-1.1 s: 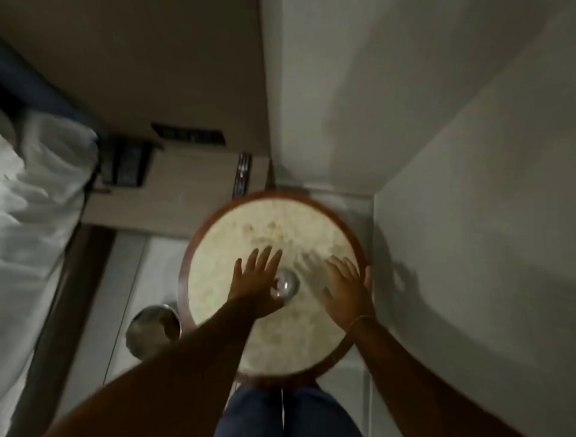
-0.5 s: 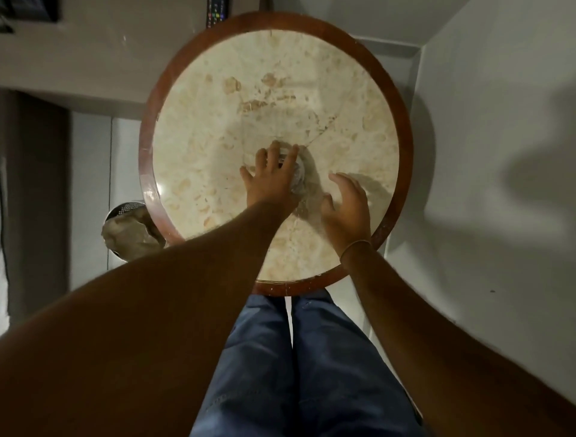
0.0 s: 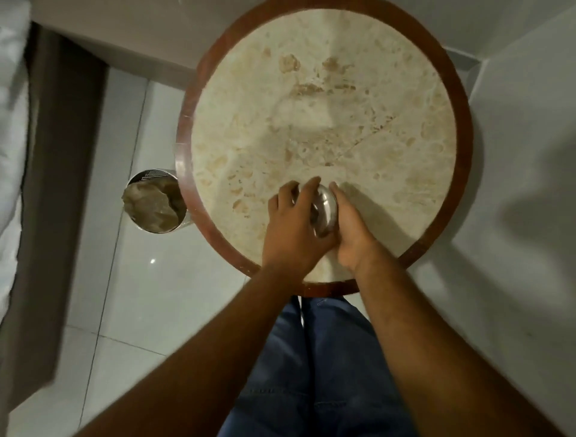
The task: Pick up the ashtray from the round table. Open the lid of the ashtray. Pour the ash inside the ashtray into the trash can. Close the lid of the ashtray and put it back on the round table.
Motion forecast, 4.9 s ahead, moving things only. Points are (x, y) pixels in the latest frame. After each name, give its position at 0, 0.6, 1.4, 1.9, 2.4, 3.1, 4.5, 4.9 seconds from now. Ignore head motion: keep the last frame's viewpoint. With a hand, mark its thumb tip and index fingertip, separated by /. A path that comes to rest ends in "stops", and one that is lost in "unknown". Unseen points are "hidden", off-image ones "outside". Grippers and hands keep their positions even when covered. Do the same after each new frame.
ring-shaped steel ashtray lid: (317, 209) (202, 254) (86, 289) (108, 319) (119, 317) (112, 314) (90, 249) (205, 191)
round steel ashtray bowl: (321, 211) (213, 252) (138, 237) (74, 222) (68, 209) (47, 223) (143, 203) (229, 189)
left hand: (337, 234)/(314, 178) (229, 268)/(186, 218) (108, 282)/(60, 272) (123, 309)/(86, 311) (128, 307)/(101, 309) (122, 304)/(94, 307) (118, 247)/(62, 226) (236, 212)/(193, 152)
right hand: (327, 187)/(299, 198) (186, 223)/(192, 240) (113, 219)/(121, 241) (65, 235)/(64, 212) (55, 219)/(60, 195) (44, 235)/(22, 202) (123, 172)/(130, 195) (222, 153)/(205, 172)

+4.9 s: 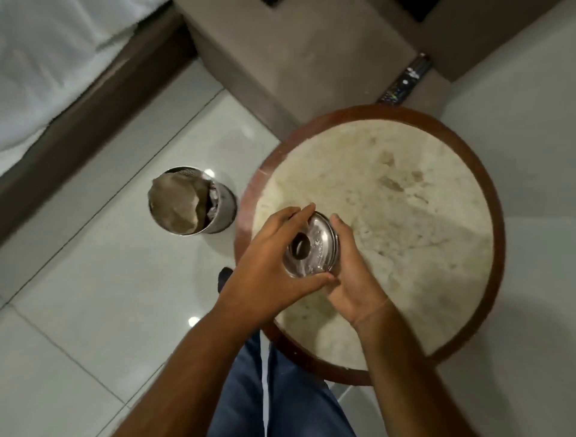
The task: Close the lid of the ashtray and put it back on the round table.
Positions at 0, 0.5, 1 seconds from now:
ring-shaped steel ashtray lid: (308, 244) (395, 260) (394, 252)
round steel ashtray bowl: (316, 246) (396, 264) (394, 255)
left hand: (333, 280)/(313, 204) (404, 291)/(407, 233) (393, 281)/(409, 230)
right hand: (330, 214)/(297, 218) (449, 286)/(416, 274) (436, 291)/(426, 285)

